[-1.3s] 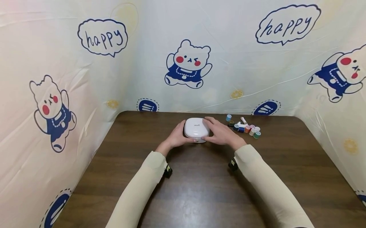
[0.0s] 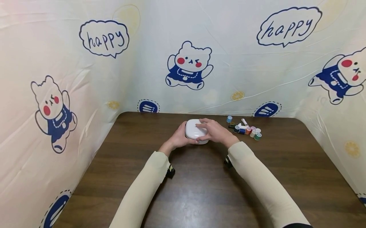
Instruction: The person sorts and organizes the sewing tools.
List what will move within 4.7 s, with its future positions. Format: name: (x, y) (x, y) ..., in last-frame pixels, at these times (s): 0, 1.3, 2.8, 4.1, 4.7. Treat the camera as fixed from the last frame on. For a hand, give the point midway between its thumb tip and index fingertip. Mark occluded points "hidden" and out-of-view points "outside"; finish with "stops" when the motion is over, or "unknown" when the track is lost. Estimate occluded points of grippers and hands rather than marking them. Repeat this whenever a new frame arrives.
right hand: (191, 133) (191, 132) (192, 130) (195, 120) (198, 116)

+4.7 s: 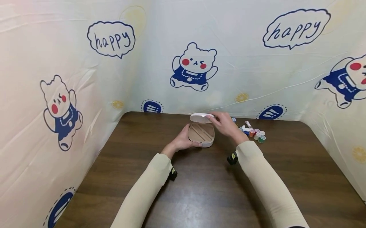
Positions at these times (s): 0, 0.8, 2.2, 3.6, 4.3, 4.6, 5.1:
white hinged sewing box: (201, 130) (202, 127) (202, 126) stops
right hand: (201, 117) (208, 109) (209, 114) (198, 134) (196, 134) stops

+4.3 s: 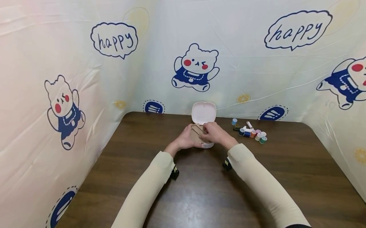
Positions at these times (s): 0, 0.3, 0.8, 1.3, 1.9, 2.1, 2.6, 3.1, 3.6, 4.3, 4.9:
beige insert tray: (202, 134) (202, 134) (202, 134) (202, 134) (203, 133) (203, 133) (206, 133) (209, 134) (214, 135) (218, 137) (221, 140)
right hand: (197, 135) (196, 134) (196, 134) (196, 134) (197, 133) (198, 134) (201, 133) (204, 134) (208, 134) (213, 137) (215, 140)

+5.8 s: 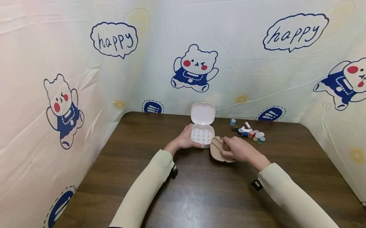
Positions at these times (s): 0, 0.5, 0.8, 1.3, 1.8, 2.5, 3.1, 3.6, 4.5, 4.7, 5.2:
beige insert tray: (223, 149) (221, 155) (219, 161) (213, 167) (207, 170) stops
right hand: (217, 150) (216, 156) (212, 161) (207, 167) (201, 170) (200, 171) (205, 162) (210, 155) (220, 147) (222, 145) (230, 138)

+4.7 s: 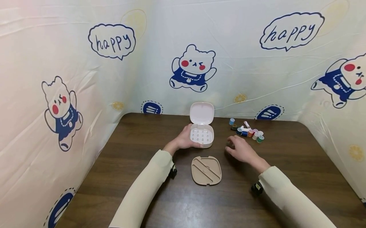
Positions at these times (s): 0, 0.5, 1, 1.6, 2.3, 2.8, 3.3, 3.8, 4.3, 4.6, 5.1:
dark teal thread spool: (239, 132) (239, 132) (240, 132) (236, 131) (233, 132) (230, 132) (226, 131) (223, 130) (218, 130) stops
right hand: (221, 144) (230, 137) (235, 132) (233, 130) (229, 130) (226, 130) (223, 128) (219, 127) (214, 128) stops

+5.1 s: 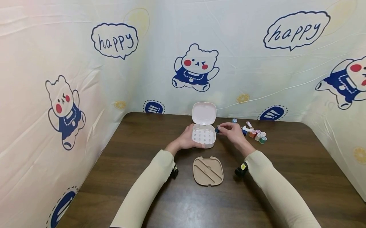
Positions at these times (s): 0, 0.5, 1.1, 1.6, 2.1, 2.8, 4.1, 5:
dark teal thread spool: (218, 130) (214, 129) (208, 129) (203, 128) (199, 129) (197, 129) stops
right hand: (214, 127) (210, 126) (203, 127) (197, 127) (194, 127) (192, 129) (191, 129) (197, 132)

